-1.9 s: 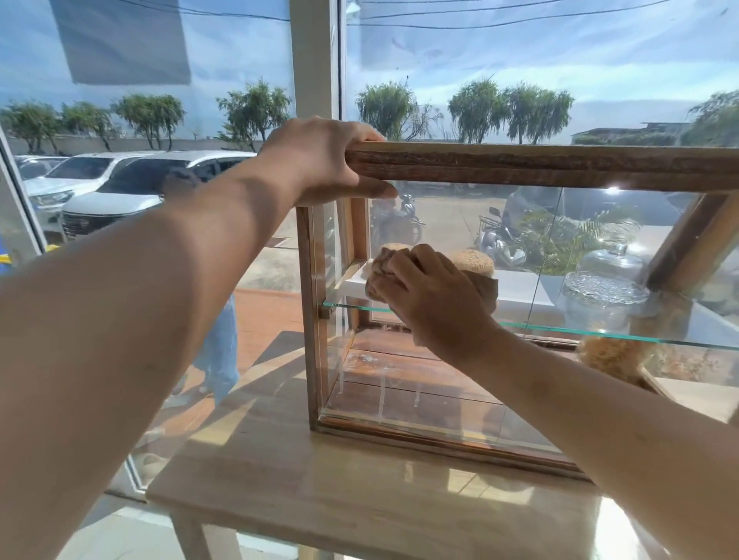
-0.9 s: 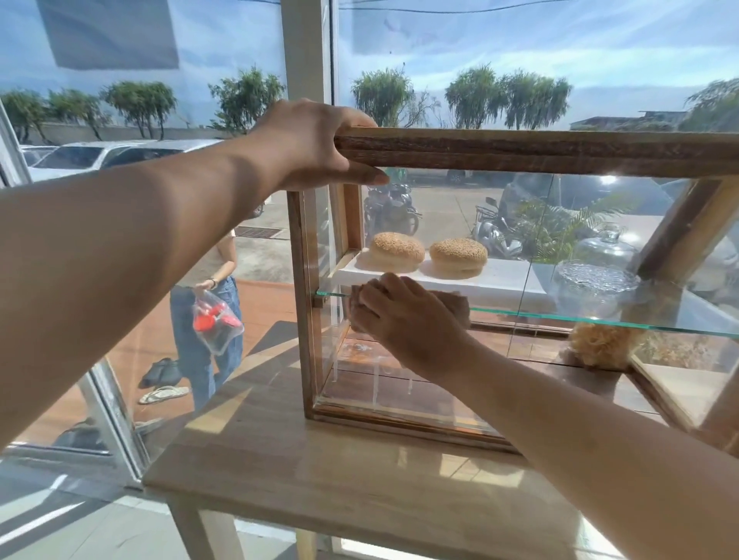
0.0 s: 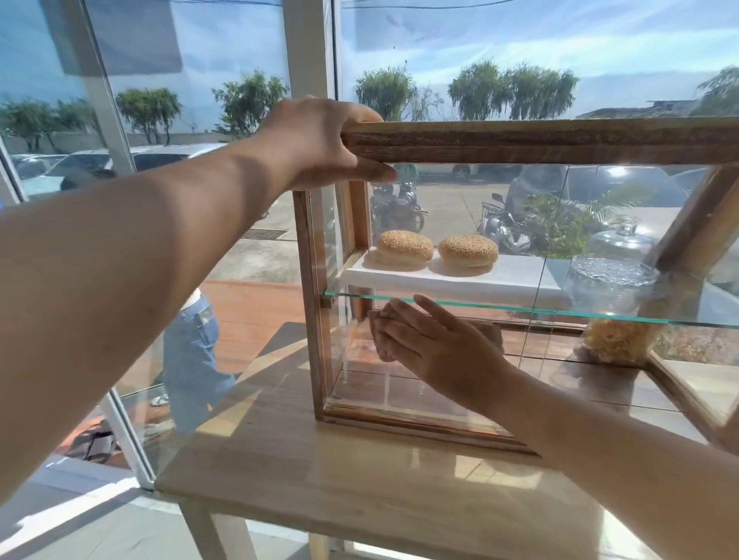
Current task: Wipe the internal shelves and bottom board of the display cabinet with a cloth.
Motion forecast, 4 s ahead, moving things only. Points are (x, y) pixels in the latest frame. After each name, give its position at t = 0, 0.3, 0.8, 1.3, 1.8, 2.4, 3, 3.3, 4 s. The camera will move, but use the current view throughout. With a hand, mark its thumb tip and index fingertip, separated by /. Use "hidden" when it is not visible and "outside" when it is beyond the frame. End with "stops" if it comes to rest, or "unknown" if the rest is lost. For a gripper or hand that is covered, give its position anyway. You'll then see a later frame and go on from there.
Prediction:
beige cleaning cloth: (430, 338) (385, 353) (379, 352) (381, 346) (380, 337) (394, 304) (451, 392) (408, 312) (425, 486)
left hand: (404, 171)/(389, 137) (399, 170)/(389, 135) (397, 169)/(387, 135) (399, 167)/(386, 124) (399, 166)/(381, 121) (398, 168)/(387, 133) (402, 170)/(386, 125) (397, 172)/(385, 144) (394, 167)/(382, 132)
right hand: (401, 344)/(379, 329) (354, 356)/(338, 344) (346, 353)/(332, 353) (356, 345)/(342, 337) (360, 327)/(348, 318) (372, 303)/(361, 290) (436, 391)/(406, 373) (396, 314)/(366, 288) (414, 466)/(400, 441)

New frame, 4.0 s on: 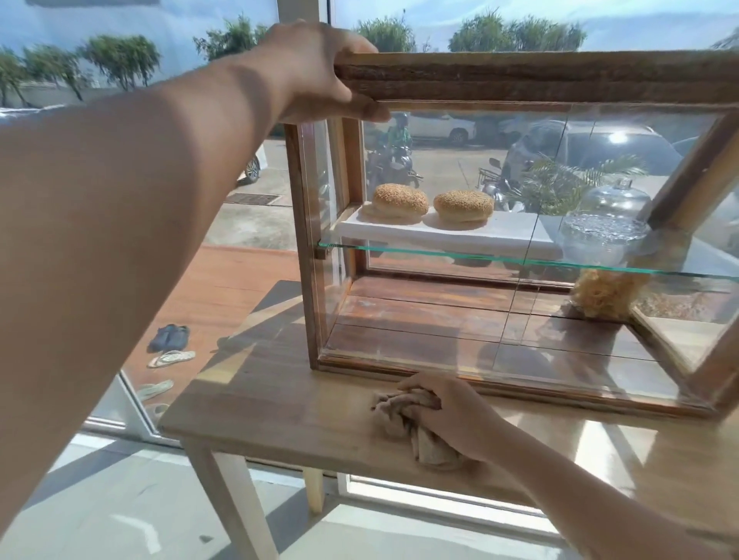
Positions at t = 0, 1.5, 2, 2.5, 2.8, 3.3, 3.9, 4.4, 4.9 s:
beige cleaning cloth: (416, 425) (394, 405) (381, 329) (390, 353) (430, 346) (416, 266) (443, 195) (401, 264) (352, 265)
left hand: (392, 105)/(381, 67) (414, 114)/(379, 65) (414, 111)/(376, 59) (411, 110)/(372, 61) (412, 110)/(370, 63) (412, 108)/(370, 64) (414, 111)/(375, 67) (389, 110)/(384, 63) (384, 111)/(377, 56)
right hand: (406, 408)/(393, 386) (383, 423)/(375, 389) (385, 328)/(364, 323) (404, 368)/(380, 348) (442, 342)/(423, 340) (420, 260)/(387, 241) (452, 187)/(423, 165) (409, 272)/(381, 251) (362, 259)/(332, 257)

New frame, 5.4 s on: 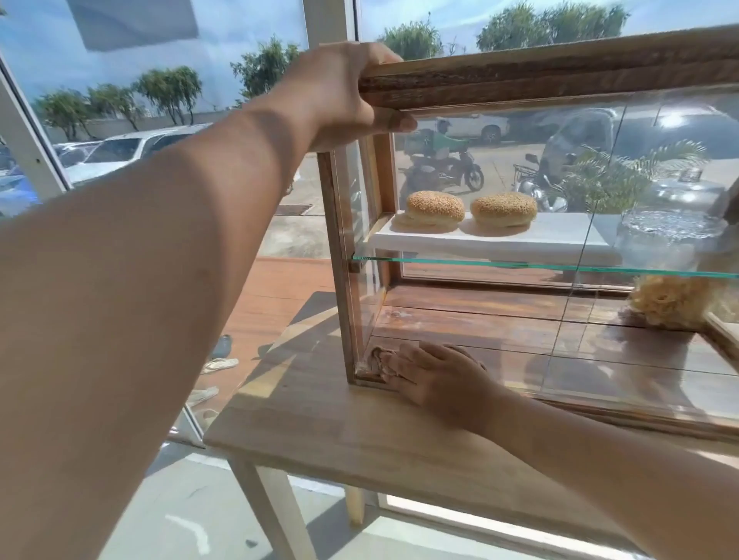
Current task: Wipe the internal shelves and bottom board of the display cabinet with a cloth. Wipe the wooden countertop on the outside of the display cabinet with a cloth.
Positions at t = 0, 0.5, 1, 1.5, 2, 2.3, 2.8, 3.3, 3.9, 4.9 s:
beige cleaning cloth: (410, 366) (508, 375) (529, 281) (554, 286) (532, 274) (504, 258) (394, 238) (458, 416) (498, 438) (552, 460)
left hand: (415, 119)/(407, 64) (418, 124)/(410, 74) (521, 114)/(467, 72) (517, 108)/(468, 68) (509, 112)/(473, 64) (427, 123)/(416, 77) (422, 74)/(401, 62) (433, 153)/(405, 101) (470, 434)/(458, 399) (549, 453)/(558, 401)
right hand: (410, 370)/(390, 368) (520, 376)/(496, 373) (553, 277)/(512, 267) (570, 288)/(534, 280) (545, 270)/(508, 266) (525, 258)/(485, 249) (410, 248)/(374, 232) (479, 443)/(440, 413) (522, 438)/(527, 417) (604, 455)/(574, 425)

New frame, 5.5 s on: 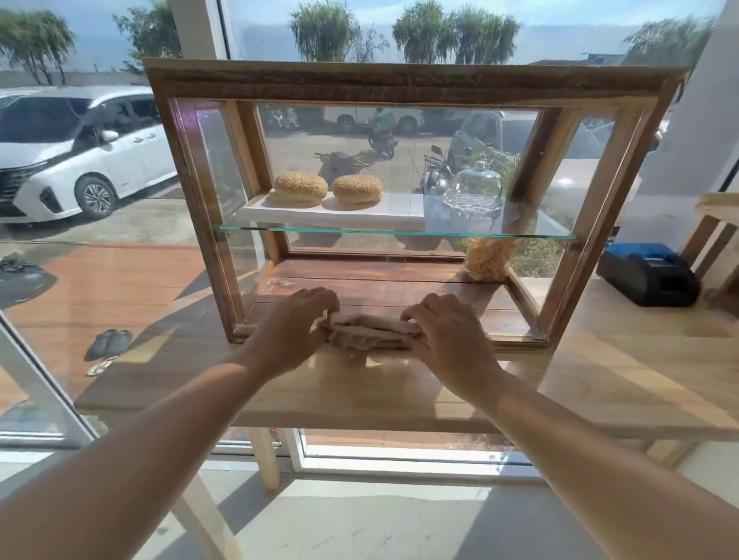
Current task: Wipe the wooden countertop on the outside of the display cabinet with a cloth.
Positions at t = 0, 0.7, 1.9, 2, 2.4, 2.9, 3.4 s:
beige cleaning cloth: (369, 333) (375, 383) (406, 389) (440, 390) (568, 389) (610, 372) (607, 368)
left hand: (328, 330)/(333, 321) (350, 353)/(346, 344) (414, 405)/(393, 347) (445, 410)/(425, 350) (596, 408)/(557, 352) (615, 392)/(589, 348) (593, 394)/(575, 352)
right hand: (408, 347)/(406, 324) (418, 373)/(420, 371) (420, 386)/(418, 352) (460, 388)/(451, 354) (584, 378)/(578, 359) (627, 375)/(620, 349) (631, 369)/(620, 351)

